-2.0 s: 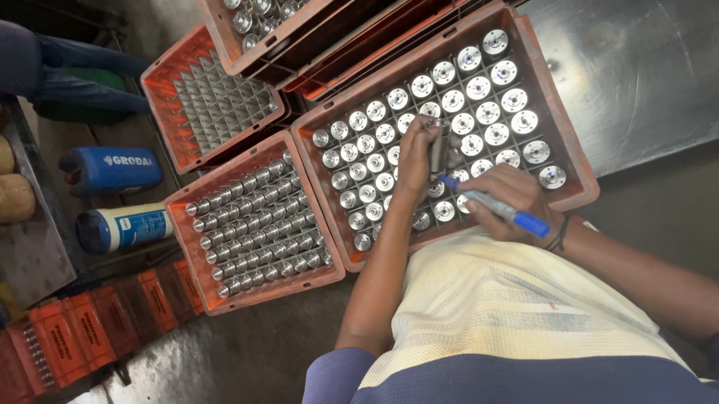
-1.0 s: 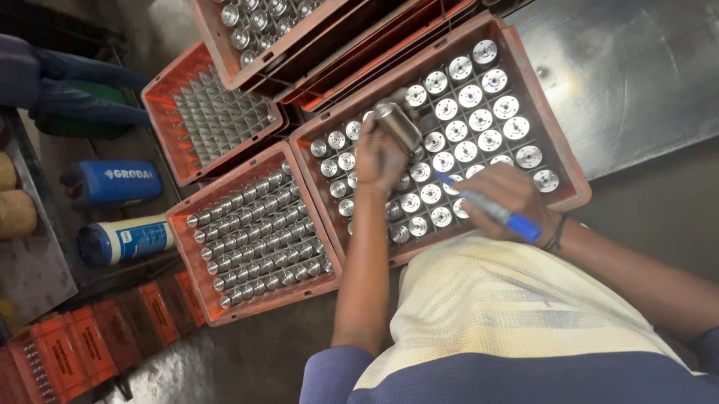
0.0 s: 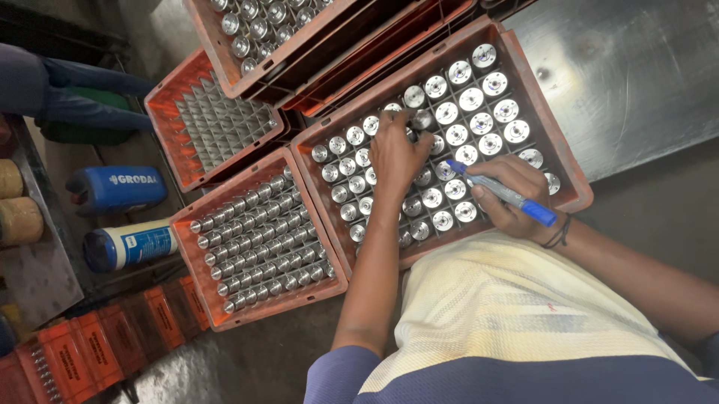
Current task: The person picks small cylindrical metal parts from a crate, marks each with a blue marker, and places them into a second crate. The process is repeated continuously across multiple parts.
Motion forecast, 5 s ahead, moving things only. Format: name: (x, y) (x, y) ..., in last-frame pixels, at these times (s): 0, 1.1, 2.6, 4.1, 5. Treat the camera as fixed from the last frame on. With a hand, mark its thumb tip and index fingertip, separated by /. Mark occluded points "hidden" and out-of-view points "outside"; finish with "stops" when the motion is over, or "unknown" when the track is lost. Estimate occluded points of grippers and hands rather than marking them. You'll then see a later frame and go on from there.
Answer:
blue marker: (502, 193) (495, 197) (480, 201) (472, 207) (471, 200)
steel cylindrical part: (413, 97) (428, 154) (418, 97) stops
steel cylindrical part: (392, 110) (392, 110) (423, 155) (396, 109) (396, 109)
steel cylindrical part: (372, 126) (372, 126) (372, 126) (414, 164) (376, 122)
steel cylindrical part: (383, 144) (383, 144) (383, 144) (383, 144) (363, 144)
left hand: (429, 135)/(411, 110) (430, 136)/(427, 127) (426, 135)/(423, 131) (413, 143)/(410, 139) (353, 137)/(361, 122)
right hand: (474, 186)/(471, 171) (467, 190)/(465, 179) (455, 196)/(449, 184) (447, 204)/(438, 194) (445, 197)/(439, 185)

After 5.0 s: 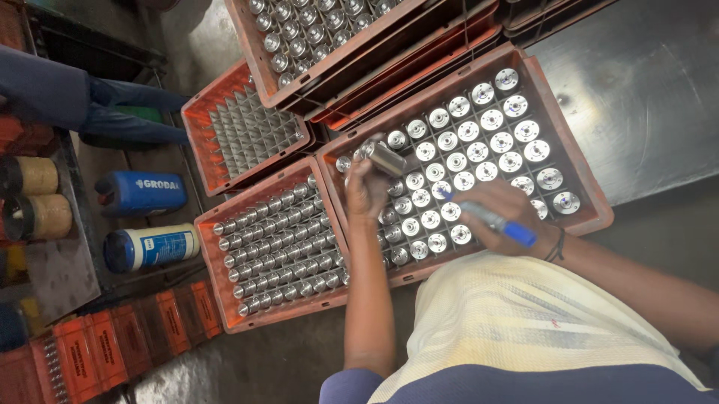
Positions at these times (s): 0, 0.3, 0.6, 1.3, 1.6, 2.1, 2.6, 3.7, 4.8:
blue marker: (488, 218) (472, 230) (487, 219) (496, 208) (480, 221) (495, 210) (507, 204) (507, 221) (515, 213)
steel cylindrical part: (383, 158) (428, 177) (426, 181) (416, 171) (412, 167) (404, 158) stops
steel cylindrical part: hidden hidden hidden (407, 153) (425, 163) (432, 175) (415, 169) hidden hidden
left hand: (374, 151)/(382, 138) (413, 153)/(426, 153) (429, 161)/(426, 150) (434, 155)/(409, 140) (408, 138)/(431, 146) (431, 155)/(432, 146) (431, 172)/(418, 163) (442, 163)/(442, 160) (435, 150)/(460, 159)
right hand: (462, 213)/(456, 200) (452, 228)/(447, 214) (462, 216)/(457, 205) (469, 205)/(465, 191) (460, 218)/(453, 203) (470, 204)/(466, 190) (481, 197)/(477, 184) (480, 215)/(476, 203) (485, 208)/(484, 195)

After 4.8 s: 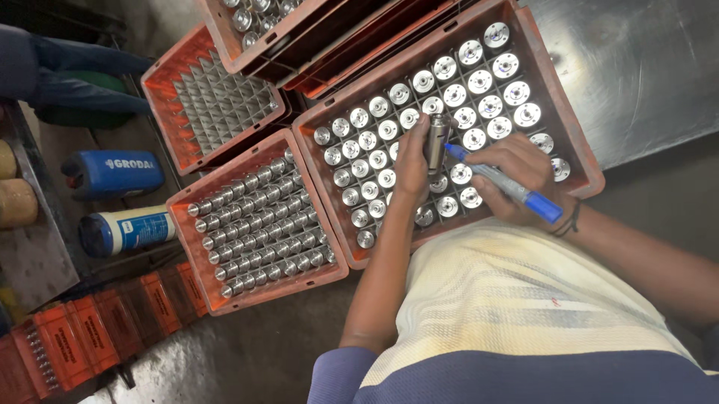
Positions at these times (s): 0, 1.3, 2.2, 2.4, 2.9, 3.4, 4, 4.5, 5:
blue marker: (504, 183) (517, 180) (485, 199) (485, 202) (492, 181) (466, 175) (465, 190) (471, 173) (459, 181)
steel cylindrical part: (437, 144) (408, 168) stops
steel cylindrical part: hidden (388, 176) (410, 164) (406, 167) (389, 176) stops
steel cylindrical part: (367, 140) (367, 140) (367, 140) (367, 140) (367, 140) (401, 150) (390, 153) hidden hidden
steel cylindrical part: (359, 117) (359, 117) (359, 117) (359, 117) (359, 117) (359, 117) (359, 117) (359, 117) (387, 144)
left hand: (421, 118)/(447, 127) (427, 175)/(400, 168) (414, 146)/(409, 134) (412, 153)/(405, 136) (395, 149)/(366, 135) (384, 131)/(399, 124) (385, 131)/(392, 127) (388, 117)/(357, 105) (374, 121)/(394, 119)
right hand: (474, 179)/(473, 165) (488, 171)/(484, 156) (457, 195)/(448, 183) (453, 198)/(448, 190) (464, 177)/(459, 166) (440, 175)/(435, 167) (440, 191)/(434, 182) (447, 174)/(441, 159) (435, 182)/(430, 174)

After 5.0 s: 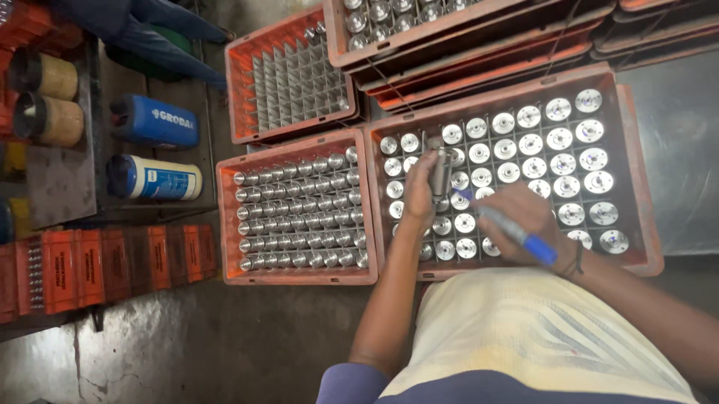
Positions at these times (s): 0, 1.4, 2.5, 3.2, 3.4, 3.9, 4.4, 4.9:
blue marker: (506, 227) (500, 244) (501, 231) (480, 253) (486, 248) (500, 235) (505, 234) (486, 242)
steel cylindrical part: (442, 172) (430, 138) stops
steel cylindrical part: (410, 143) (394, 152) (409, 142) stops
steel cylindrical part: hidden hidden hidden (435, 189) (436, 192) (404, 165) (412, 164) (412, 164)
steel cylindrical part: (392, 166) (392, 166) (392, 166) (392, 166) (392, 166) (384, 167) (376, 168) (430, 194)
left hand: (431, 147)/(449, 151) (382, 152)/(385, 135) (404, 163)/(392, 144) (414, 166)/(439, 171) (433, 172)/(433, 170) (412, 182)/(389, 158) (370, 173)/(364, 152) (426, 173)/(431, 169)
right hand: (481, 221)/(478, 212) (474, 231)/(471, 219) (473, 224)/(471, 210) (460, 247)/(455, 232) (465, 243)/(460, 234) (474, 227)/(470, 212) (475, 224)/(471, 211) (464, 240)/(460, 225)

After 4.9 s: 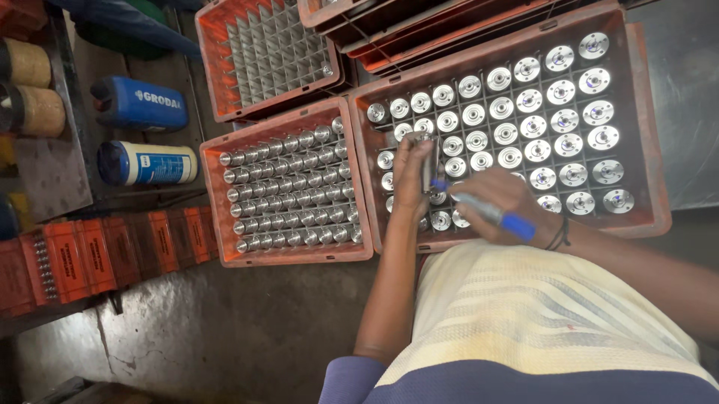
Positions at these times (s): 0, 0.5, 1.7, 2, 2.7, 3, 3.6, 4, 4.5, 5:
blue marker: (484, 209) (493, 198) (492, 200) (489, 196) (513, 205) (477, 241) (479, 243) (509, 220) (522, 224) (498, 233)
steel cylindrical part: (425, 163) (379, 140) (382, 134) stops
steel cylindrical part: (376, 112) (376, 112) (424, 161) (374, 117) (377, 112) stops
steel cylindrical part: (395, 227) (395, 227) (395, 227) (395, 227) (408, 202) (413, 192) (416, 195) (413, 223) hidden hidden
steel cylindrical part: (416, 223) (416, 223) (416, 223) (416, 223) (416, 223) hidden hidden hidden (413, 208) (432, 191)
left hand: (420, 141)/(425, 135) (387, 147)/(370, 130) (420, 147)/(421, 131) (385, 125)/(361, 109) (423, 228)/(405, 216) (395, 171)/(411, 164) (410, 175)/(421, 171) (425, 226)/(420, 211) (429, 203)/(414, 191) (426, 165)/(435, 161)
right hand: (461, 208)/(456, 193) (465, 192)/(462, 176) (464, 196)/(461, 181) (464, 191)/(459, 178) (485, 198)/(482, 182) (456, 238)/(448, 224) (454, 241)/(449, 229) (480, 213)/(476, 198) (487, 212)/(482, 202) (472, 227)/(467, 213)

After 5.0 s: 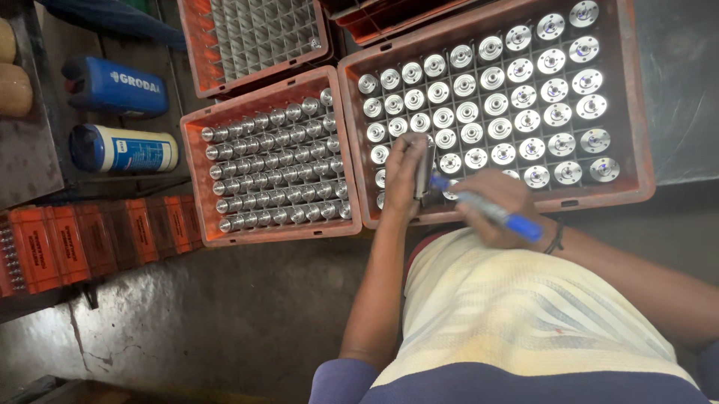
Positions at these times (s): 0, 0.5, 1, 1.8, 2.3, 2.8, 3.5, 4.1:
blue marker: (488, 209) (525, 197) (519, 215) (527, 214) (549, 199) (514, 203) (543, 203) (560, 197)
steel cylindrical part: (422, 168) (420, 196) hidden hidden hidden (402, 198) stops
steel cylindrical part: (426, 168) (426, 168) hidden hidden hidden (453, 158) (440, 168) hidden
left hand: (416, 144)/(425, 142) (425, 203)/(422, 182) (424, 165)/(434, 153) (451, 175)/(438, 161) (453, 178)/(432, 161) (442, 129)/(456, 138) (450, 173)/(432, 154) (481, 171)/(450, 158)
right hand: (462, 204)/(457, 190) (494, 185)/(492, 170) (489, 203)/(485, 191) (496, 204)/(493, 191) (520, 186)/(520, 172) (486, 194)/(485, 179) (509, 192)/(508, 177) (531, 183)/(531, 168)

